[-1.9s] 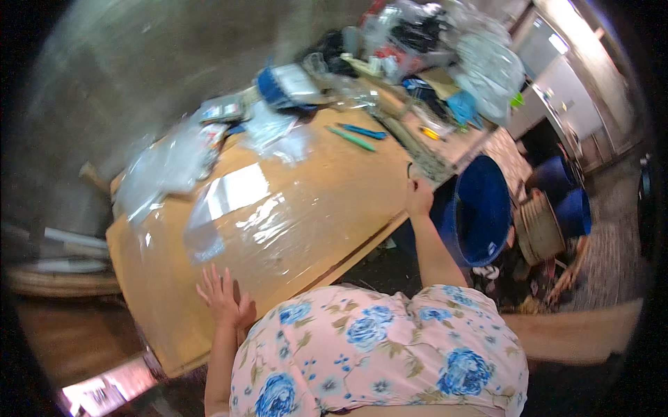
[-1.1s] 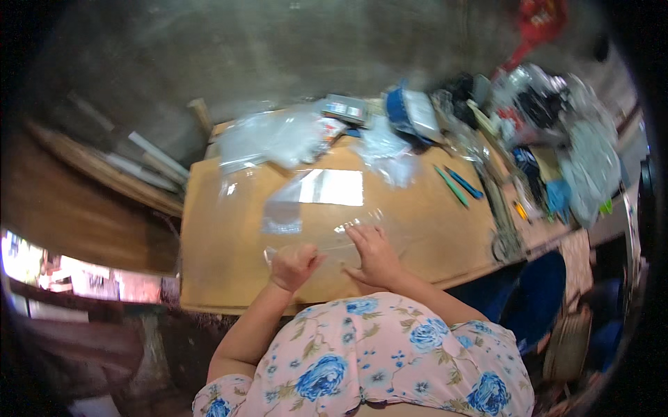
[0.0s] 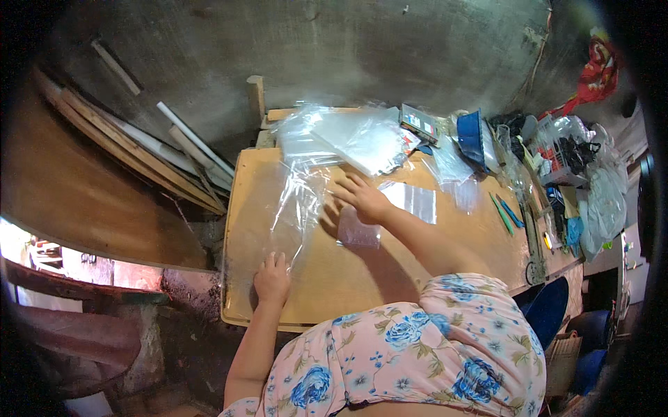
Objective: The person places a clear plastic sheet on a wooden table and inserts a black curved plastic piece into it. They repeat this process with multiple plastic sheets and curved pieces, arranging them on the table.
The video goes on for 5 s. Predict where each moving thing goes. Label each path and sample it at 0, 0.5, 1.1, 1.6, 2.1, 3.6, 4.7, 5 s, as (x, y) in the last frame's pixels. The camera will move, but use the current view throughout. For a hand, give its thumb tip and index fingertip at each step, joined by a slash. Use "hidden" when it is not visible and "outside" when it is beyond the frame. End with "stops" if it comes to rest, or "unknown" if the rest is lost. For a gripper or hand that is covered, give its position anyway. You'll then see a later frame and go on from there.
clear plastic sheet: (290, 214) (289, 229) stops
clear plastic sheet: hidden hidden hidden (509, 243) (485, 233) (429, 258) stops
stack of long clear plastic sheets: (395, 202) (386, 205) (416, 255) (351, 205) (363, 205) stops
left hand: (286, 268)/(281, 255) (338, 275)/(320, 260) (399, 240)/(407, 237) (321, 180)/(307, 180) (468, 249)/(453, 229) (411, 280)/(408, 260) (399, 292)/(400, 265) (401, 292)/(404, 263)
right hand: (353, 202)/(334, 191) (360, 223)/(354, 218) (411, 243)/(414, 244) (537, 224)/(536, 227) (517, 228)/(517, 230) (463, 259)/(460, 262) (461, 218)/(458, 204) (472, 220)/(472, 211)

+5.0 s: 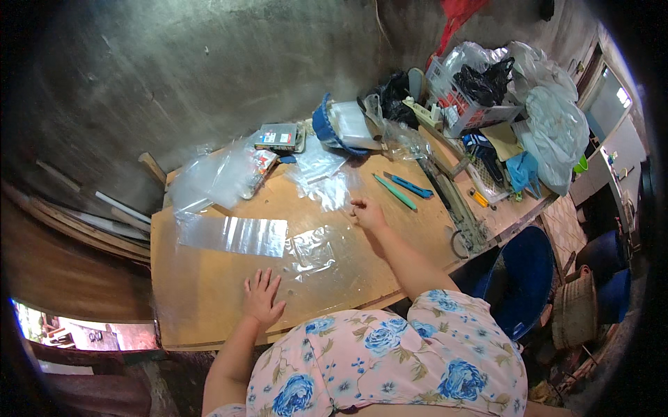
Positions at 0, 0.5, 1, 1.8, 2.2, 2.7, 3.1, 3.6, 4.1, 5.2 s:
black curved plastic piece: (452, 243) (452, 243) (452, 243) (452, 243) (452, 243) (452, 243) (452, 243) (452, 243) (455, 236) (365, 254)
left hand: (284, 304)/(278, 277) (358, 258)/(357, 244) (353, 248)/(355, 240) (358, 252)/(357, 249) (348, 255)/(345, 244) (348, 263)/(347, 243) (352, 262)/(350, 244) stops
right hand: (353, 211)/(351, 201) (366, 242)/(361, 234) (361, 245)/(357, 236) (360, 242)/(355, 233) (373, 242)/(371, 231) (372, 268)/(370, 255) (371, 267)/(372, 255) (373, 269)/(374, 257) (453, 245)/(458, 244) (374, 255)/(378, 256)

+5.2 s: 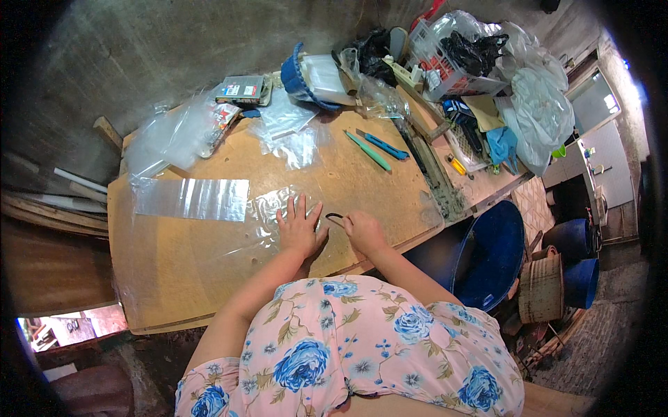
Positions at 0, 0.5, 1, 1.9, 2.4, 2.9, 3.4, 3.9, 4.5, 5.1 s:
black curved plastic piece: (336, 217) (403, 203) (396, 206) (403, 198) (392, 199) (352, 222) (299, 234) (263, 250) (203, 246) (221, 248)
clear plastic sheet: (273, 223) (273, 223) (273, 223) (264, 232) (241, 243) (245, 242) (244, 243) (238, 250) (235, 250) (229, 252)
left hand: (326, 227)/(319, 204) (328, 234)/(324, 217) (298, 170)/(296, 163) (213, 244)/(216, 244) (217, 262)/(213, 244) (212, 260)/(209, 249) (203, 260)/(200, 254) (198, 273)/(199, 257) (193, 271)/(188, 250) (206, 270)/(203, 252)
right hand: (346, 219)/(349, 220) (405, 206)/(401, 209) (400, 208)/(397, 212) (408, 204)/(405, 209) (399, 204)/(395, 210) (360, 224)/(356, 226) (311, 232)/(308, 234) (273, 243)/(272, 246) (208, 244)/(209, 247) (227, 244)/(230, 246)

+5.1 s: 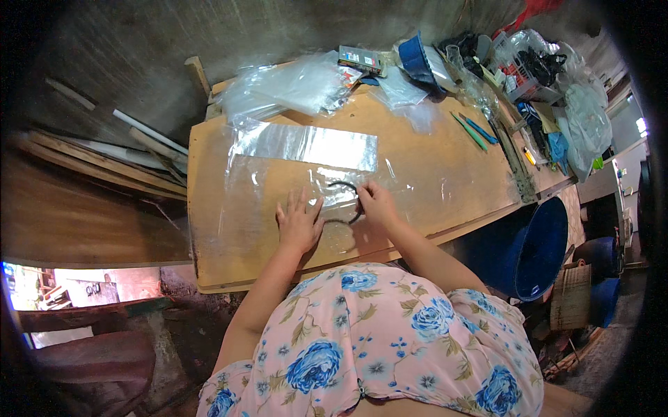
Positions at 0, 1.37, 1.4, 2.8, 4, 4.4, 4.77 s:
black curved plastic piece: (353, 194) (330, 208) (329, 208) (508, 183) (513, 188) stops
clear plastic sheet: (365, 196) (365, 196) (365, 196) (407, 194) (169, 164) (210, 180) (227, 186)
left hand: (321, 220)/(320, 200) (314, 222)/(313, 202) (314, 222)/(313, 202) (359, 244)/(361, 236) (131, 214)/(127, 201) (230, 230)/(225, 212) (252, 237)/(239, 214)
right hand: (356, 191)/(356, 195) (346, 214)/(349, 212) (345, 214)/(349, 212) (503, 190)/(504, 191) (200, 113)/(197, 111) (254, 145)/(249, 136) (304, 167)/(301, 157)

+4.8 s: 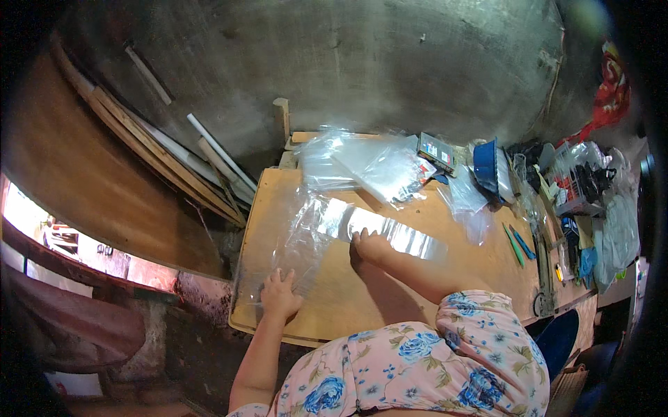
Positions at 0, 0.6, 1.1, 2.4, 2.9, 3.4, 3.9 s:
clear plastic sheet: (290, 248) (298, 264) stops
clear plastic sheet: hidden hidden (447, 273) (456, 273) (430, 289) (432, 295) (418, 291)
stack of long clear plastic sheets: (378, 228) (392, 282) (417, 276) (362, 218) stops
left hand: (296, 296)/(291, 272) (393, 262)/(375, 249) (414, 262)/(419, 258) (422, 254)/(420, 256) (422, 294)/(418, 280) (420, 315)/(417, 283) (418, 317)/(411, 286)
right hand: (362, 246)/(361, 236) (394, 275)/(392, 272) (465, 261)/(469, 262) (492, 273)/(493, 276) (461, 301)/(470, 293) (491, 280)/(492, 279) (442, 293)/(447, 271)

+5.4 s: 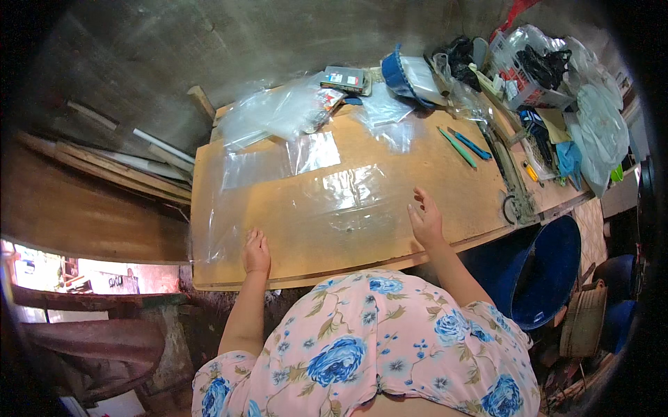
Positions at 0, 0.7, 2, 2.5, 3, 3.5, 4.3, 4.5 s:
black curved plastic piece: (504, 208) (504, 208) (504, 208) (505, 202) (426, 192) (420, 193) (470, 190) (471, 190)
clear plastic sheet: (344, 200) (358, 193) stops
left hand: (264, 238)/(261, 232) (373, 189)/(382, 185) (406, 206)/(404, 189) (406, 206)/(403, 189) (407, 206)/(404, 188) (409, 206)/(405, 188) (408, 210)/(408, 191) (411, 215)/(412, 198)
right hand: (410, 209)/(414, 191) (377, 209)/(378, 192) (427, 216)/(428, 203) (501, 208)/(506, 210) (437, 200)/(437, 200) (427, 198)/(430, 201) (472, 193)/(469, 197) (475, 195)/(471, 199)

